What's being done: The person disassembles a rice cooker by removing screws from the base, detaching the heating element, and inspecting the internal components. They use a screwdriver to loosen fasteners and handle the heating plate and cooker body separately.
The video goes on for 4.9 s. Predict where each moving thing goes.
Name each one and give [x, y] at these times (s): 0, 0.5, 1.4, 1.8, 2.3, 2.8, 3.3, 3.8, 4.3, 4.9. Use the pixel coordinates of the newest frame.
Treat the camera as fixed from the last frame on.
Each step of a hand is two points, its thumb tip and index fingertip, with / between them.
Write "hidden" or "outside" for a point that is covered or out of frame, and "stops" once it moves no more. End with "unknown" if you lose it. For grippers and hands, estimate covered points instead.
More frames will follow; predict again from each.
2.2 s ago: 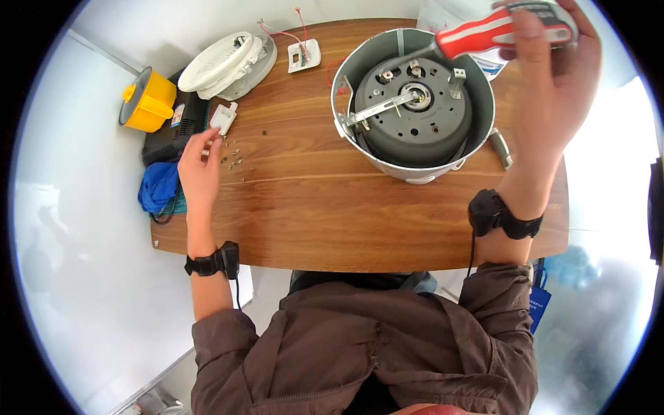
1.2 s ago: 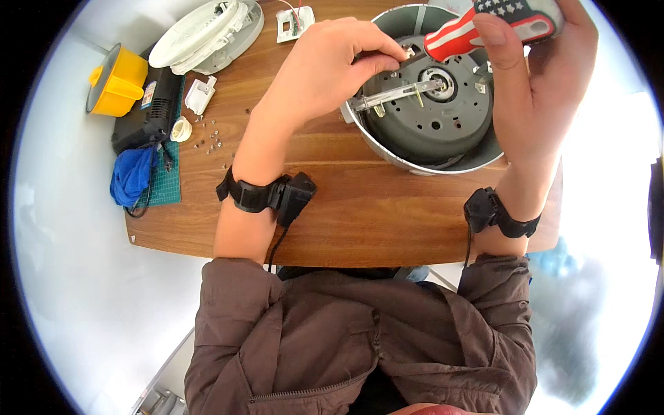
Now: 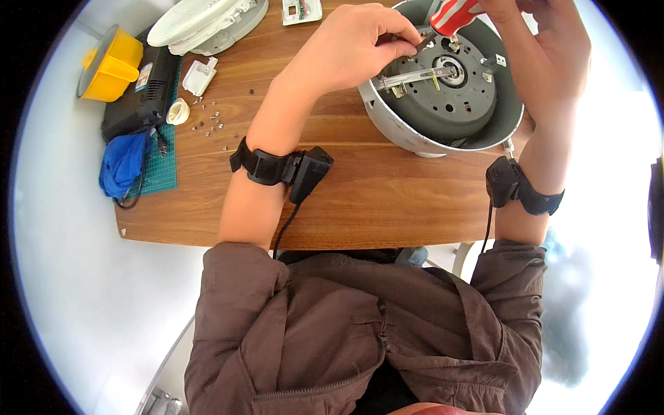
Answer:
stars-and-stripes screwdriver: [453, 13] [452, 23] [457, 11] [445, 22] [441, 24] [453, 8] [443, 8] [442, 16] [437, 20] [458, 19]
left hand: [409, 52]/[416, 41] [423, 46]/[432, 38] [407, 34]/[429, 28] [386, 37]/[414, 30] [408, 43]/[422, 37] [416, 46]/[415, 40] [417, 51]/[404, 43] [418, 50]/[423, 42] [417, 52]/[420, 47] [400, 47]/[412, 48]

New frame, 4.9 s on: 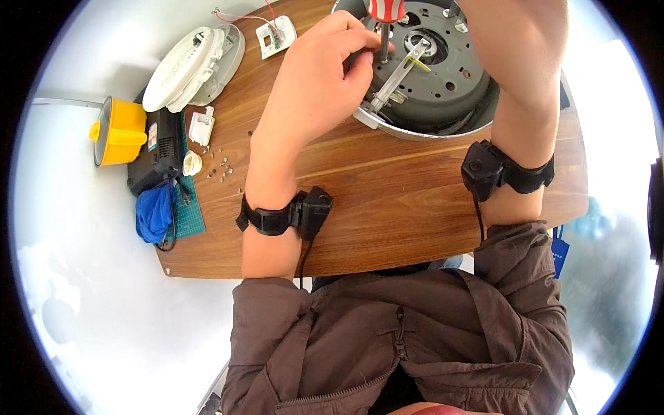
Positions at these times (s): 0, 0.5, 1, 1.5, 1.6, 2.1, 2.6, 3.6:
stars-and-stripes screwdriver: [386, 9] [384, 14] [387, 14] [389, 17] [392, 17] [395, 13] [391, 15] [400, 11]

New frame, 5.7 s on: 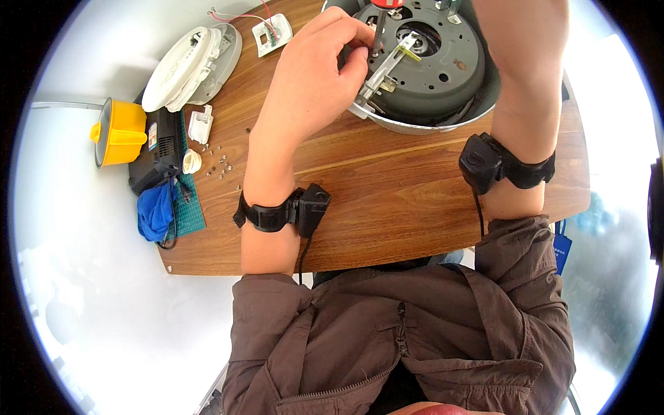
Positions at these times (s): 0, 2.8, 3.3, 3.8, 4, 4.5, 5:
stars-and-stripes screwdriver: [386, 4] hidden hidden hidden hidden [414, 180] [410, 196]
white floral rice cooker body: [417, 59] [417, 59] [417, 59] [417, 59] [427, 49] [418, 55] [414, 54]
small metal screw: [373, 55] [201, 155] [214, 169] hidden hidden hidden hidden
left hand: [360, 49]/[367, 40] [200, 157]/[198, 155] [211, 180]/[208, 173] [322, 130]/[310, 104] [355, 112]/[341, 86] [350, 99]/[347, 80] [354, 94]/[350, 75]

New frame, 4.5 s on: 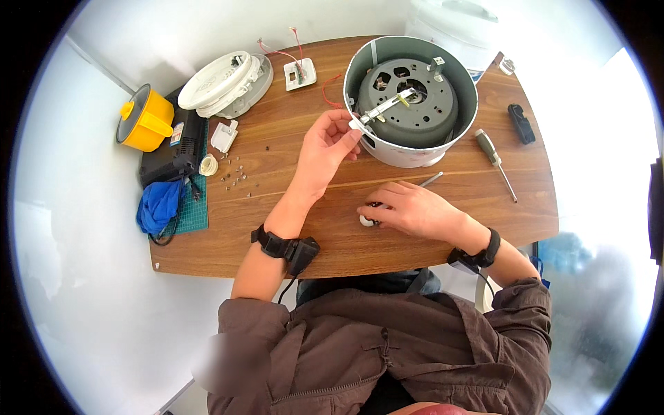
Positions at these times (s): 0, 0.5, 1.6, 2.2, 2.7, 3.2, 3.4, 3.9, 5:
round heating plate with switch lever: [409, 93] [412, 93] [404, 102] [425, 91] [434, 85] [430, 85] [430, 83] [426, 90] [433, 92]
left hand: [358, 132]/[356, 119] [361, 129]/[360, 115] [372, 111]/[376, 96] [360, 104]/[371, 100] [394, 103]/[393, 110] [383, 109]/[386, 112] stops
right hand: [387, 227]/[366, 211] [433, 111]/[421, 91] [413, 99]/[400, 87] [443, 90]/[418, 73] [450, 85]/[433, 72] [447, 83]/[428, 67] [443, 81]/[425, 66] [436, 91]/[425, 80] [436, 95]/[436, 84]

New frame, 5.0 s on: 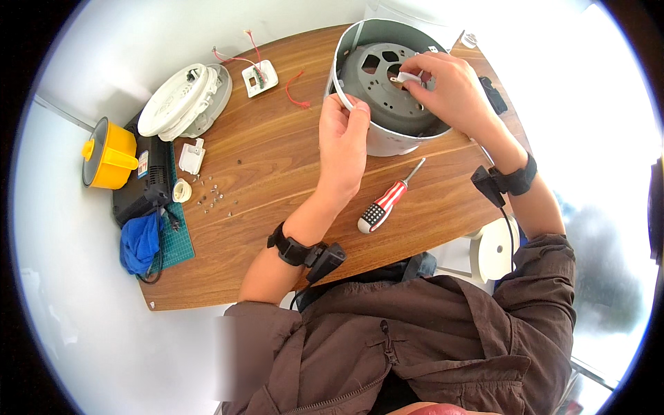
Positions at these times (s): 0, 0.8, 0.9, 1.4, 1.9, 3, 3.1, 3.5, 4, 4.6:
white floral rice cooker body: [391, 88] [396, 76] [391, 73] [253, 41] [201, 65] [274, 35] [287, 30] [308, 36] [313, 36] [314, 38]
round heating plate with switch lever: [403, 77] [396, 99] [395, 102] [391, 116] [383, 114] [400, 101] [402, 100] [383, 123] [376, 130] [375, 130]
left hand: [363, 104]/[364, 105] [340, 94]/[344, 97] [329, 89]/[333, 93] [145, 106]/[157, 99] [131, 118]/[139, 115] [188, 43]/[202, 39] [209, 31]/[223, 26] [252, 33]/[255, 35] [258, 36]/[263, 39] [263, 41]/[274, 46]
right hand: [408, 80]/[407, 69] [486, 73]/[480, 61] [485, 79]/[476, 65] [437, 92]/[439, 75] [384, 141]/[394, 89] [390, 123]/[405, 83] [390, 127]/[405, 82] [377, 156]/[381, 99] [374, 163]/[374, 104] [375, 158]/[377, 104]

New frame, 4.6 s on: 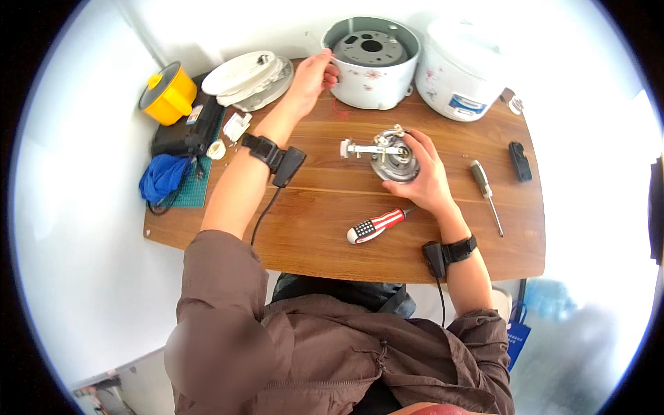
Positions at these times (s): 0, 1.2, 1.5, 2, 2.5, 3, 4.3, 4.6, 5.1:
round heating plate with switch lever: [394, 157] [355, 137] [359, 134] [352, 151] [352, 145] [348, 137] stops
left hand: [328, 53]/[337, 60] [347, 141]/[341, 114] [356, 160]/[351, 122] [342, 142]/[353, 120] [340, 133]/[352, 122] [334, 125]/[341, 108] [341, 135]/[328, 127] [345, 136]/[331, 128] [352, 139]/[333, 130]
right hand: [389, 184]/[405, 136] [362, 156]/[372, 128] [374, 147]/[366, 131] [396, 128]/[345, 147] [392, 131]/[348, 146] [362, 148]/[361, 137] [369, 140]/[362, 136] [364, 144]/[362, 137] [361, 147]/[362, 138]

